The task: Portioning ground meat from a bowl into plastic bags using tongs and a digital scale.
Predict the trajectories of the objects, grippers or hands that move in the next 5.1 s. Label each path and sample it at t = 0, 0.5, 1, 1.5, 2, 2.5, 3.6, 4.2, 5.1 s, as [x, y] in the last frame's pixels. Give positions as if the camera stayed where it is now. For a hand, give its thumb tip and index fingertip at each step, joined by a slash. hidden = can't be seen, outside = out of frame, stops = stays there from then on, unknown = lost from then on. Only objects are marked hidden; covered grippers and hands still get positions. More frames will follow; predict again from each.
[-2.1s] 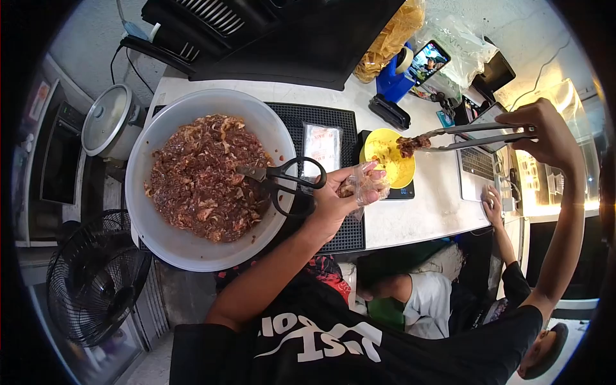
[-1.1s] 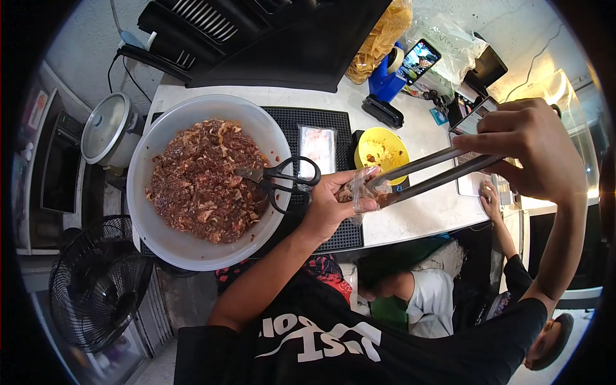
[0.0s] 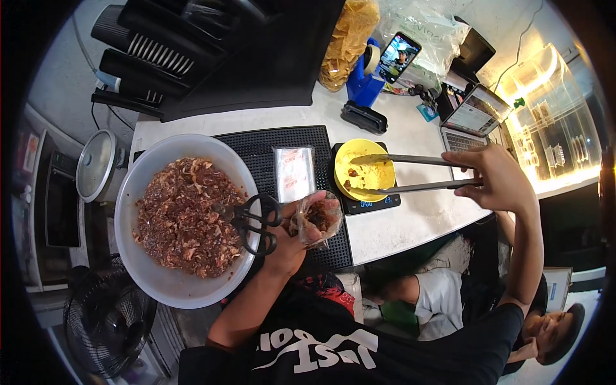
metal tongs: [428, 173] [428, 172] [432, 211] [434, 219] [449, 180] [218, 165] [254, 141] stops
small clear plastic bag of meat: [316, 218] [317, 220] [323, 221] [326, 224] [334, 216] [346, 213] [319, 279] [308, 275] [304, 276]
left hand: [317, 235]/[319, 193] [318, 238]/[321, 196] [325, 240]/[332, 196] [330, 246]/[339, 198] [343, 230]/[344, 193] [358, 223]/[359, 195] [323, 304]/[336, 274] [307, 287]/[307, 258] [306, 285]/[307, 269]
right hand: [462, 194]/[448, 158] [465, 188]/[452, 164] [487, 223]/[471, 184] [497, 229]/[479, 193] [530, 206]/[517, 156] [268, 138]/[231, 133] [340, 268]/[331, 263] [346, 260]/[339, 268] [318, 270]/[321, 268]

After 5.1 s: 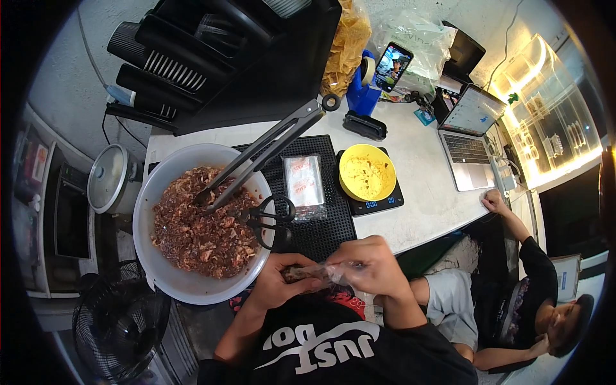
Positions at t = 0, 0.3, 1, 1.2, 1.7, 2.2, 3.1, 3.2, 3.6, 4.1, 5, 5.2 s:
small clear plastic bag of meat: [316, 274] [320, 273] [322, 266] [322, 265] [322, 268] [322, 268] [327, 301] [329, 298] [335, 281] [342, 251] [349, 298] [386, 282]
left hand: [318, 284]/[318, 270] [314, 285]/[315, 270] [320, 296]/[321, 263] [319, 292]/[320, 264] [314, 284]/[316, 267] [315, 286]/[317, 270] [335, 322]/[343, 280] [340, 310]/[344, 275] [337, 290]/[340, 285] [321, 274]/[318, 287] [344, 317]/[347, 310] [381, 293]/[388, 288]
right hand: [329, 267]/[331, 265] [334, 284]/[337, 234] [349, 244]/[346, 239] [351, 241]/[349, 239] [353, 240]/[351, 240] [351, 243]/[351, 236] [348, 305]/[345, 297] [344, 301]/[342, 292] [351, 280]/[354, 269] [331, 281]/[314, 255] [365, 302]/[357, 294] [387, 268]/[371, 274]

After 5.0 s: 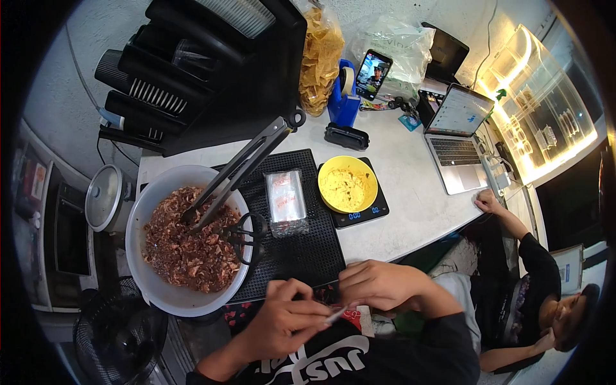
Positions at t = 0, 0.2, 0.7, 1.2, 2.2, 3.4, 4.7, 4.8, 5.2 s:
small clear plastic bag of meat: [333, 310] [371, 293] [326, 267] [314, 258] [305, 252] [300, 303] [312, 285] [311, 283] [359, 326]
left hand: [329, 328]/[331, 322] [365, 305]/[372, 299] [304, 261]/[308, 255] [295, 271]/[298, 262] [316, 298]/[305, 268] [298, 303]/[297, 298] [325, 292]/[323, 286] [324, 291]/[321, 285] [325, 299]/[324, 281]
right hand: [350, 313]/[343, 305] [372, 279]/[356, 285] [309, 272]/[298, 281] [307, 281]/[309, 276] [308, 268]/[310, 251] [305, 300]/[310, 289] [308, 300]/[299, 264] [306, 298]/[296, 268] [353, 322]/[347, 327]

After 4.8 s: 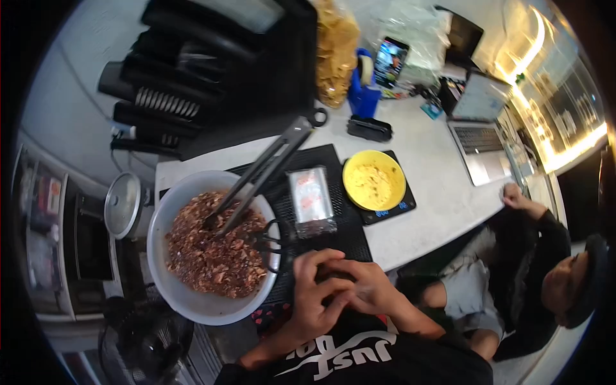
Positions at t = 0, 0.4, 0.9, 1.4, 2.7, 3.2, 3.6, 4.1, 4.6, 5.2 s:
metal tongs: [265, 169] [265, 169] [265, 169] [265, 169] [214, 184] [147, 249] [138, 262] [148, 265] [156, 254] [132, 253]
black-handled scissors: [267, 243] [267, 243] [267, 243] [267, 243] [267, 243] [267, 243] [245, 240] [253, 221] [265, 218] [285, 228]
small clear plastic bag of meat: [339, 284] [385, 322] [388, 282] hidden hidden hidden hidden hidden hidden hidden
left hand: [352, 292]/[349, 286] [353, 299]/[352, 281] [333, 295]/[329, 273] [346, 327]/[346, 309] [196, 215]/[158, 149] [155, 238]/[116, 191] [114, 291]/[92, 246] [130, 292]/[123, 246] [171, 288]/[137, 246] [144, 277]/[128, 255]
right hand: [334, 299]/[323, 270] [379, 318]/[373, 323] [380, 284]/[384, 278] [401, 311]/[398, 294] [203, 171]/[189, 159] [131, 279]/[103, 269] [272, 242]/[273, 233] [271, 208]/[273, 204] [294, 202]/[295, 200] [347, 235]/[332, 209]

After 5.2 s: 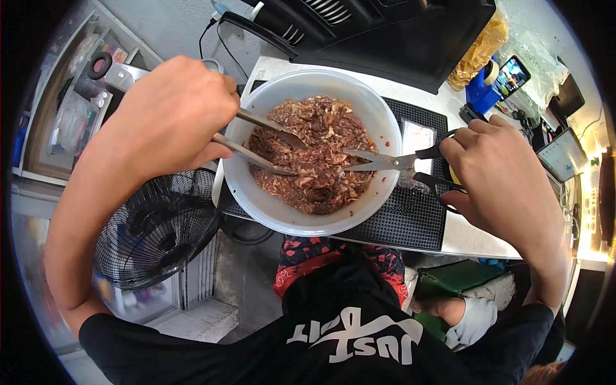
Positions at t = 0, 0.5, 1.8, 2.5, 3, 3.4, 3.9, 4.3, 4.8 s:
metal tongs: [207, 119] [192, 105] [192, 122] [155, 97] [170, 115] [184, 111] [192, 113] [197, 133] [210, 130]
black-handled scissors: [409, 162] [407, 165] [381, 136] [427, 82] [421, 97] [420, 105] [429, 109] [475, 110] [536, 191]
clump of ground meat: hidden hidden [307, 147] [315, 100] [322, 97] [328, 97] [334, 101] [375, 87] [494, 161]
left hand: [213, 148]/[209, 114] [207, 128]/[190, 107] [202, 143]/[184, 125] [160, 119]/[142, 94] [177, 144]/[157, 101] [186, 133]/[164, 98] [198, 133]/[176, 106] [207, 162]/[189, 126] [216, 156]/[211, 120]
right hand: [457, 196]/[462, 164] [451, 195]/[460, 167] [412, 139]/[412, 124] [463, 96]/[466, 77] [452, 115]/[459, 107] [450, 124]/[456, 115] [459, 124]/[463, 118] [512, 144]/[514, 115] [551, 218]/[556, 203]

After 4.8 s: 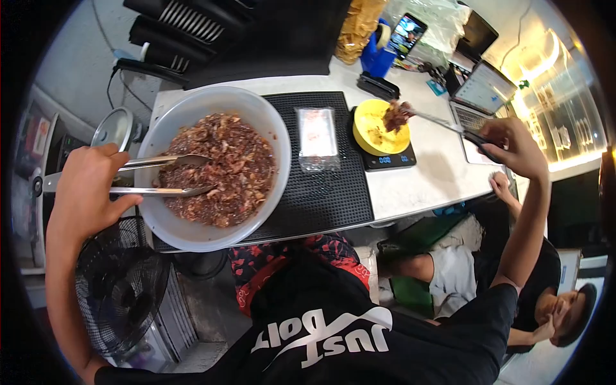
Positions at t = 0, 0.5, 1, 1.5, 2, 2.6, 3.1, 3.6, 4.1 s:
metal tongs: [123, 179] [123, 177] [126, 177] [120, 171] [126, 174] [87, 159] [172, 19] [378, 55] [384, 56]
black-handled scissors: [458, 129] [441, 139] [448, 126] [451, 112] [463, 121] [467, 107] [455, 95] [456, 130] [431, 135]
clump of ground meat: [397, 116] [382, 130] [388, 132] stops
clump of ground meat: hidden hidden hidden hidden [219, 171] [205, 143] [310, 53] [408, 120] [401, 130]
left hand: [133, 201]/[120, 169] [131, 201]/[119, 162] [132, 202]/[122, 163] [121, 195]/[113, 157] [140, 192]/[122, 176] [90, 174]/[76, 147] [130, 48]/[114, 22] [374, 64]/[357, 45] [376, 61]/[357, 39]
right hand: [484, 148]/[485, 132] [461, 153]/[462, 143] [474, 143]/[478, 124] [482, 127]/[480, 103] [489, 143]/[490, 114] [486, 131]/[486, 99] [480, 127]/[481, 97] [477, 149]/[479, 132] [453, 151]/[455, 140]

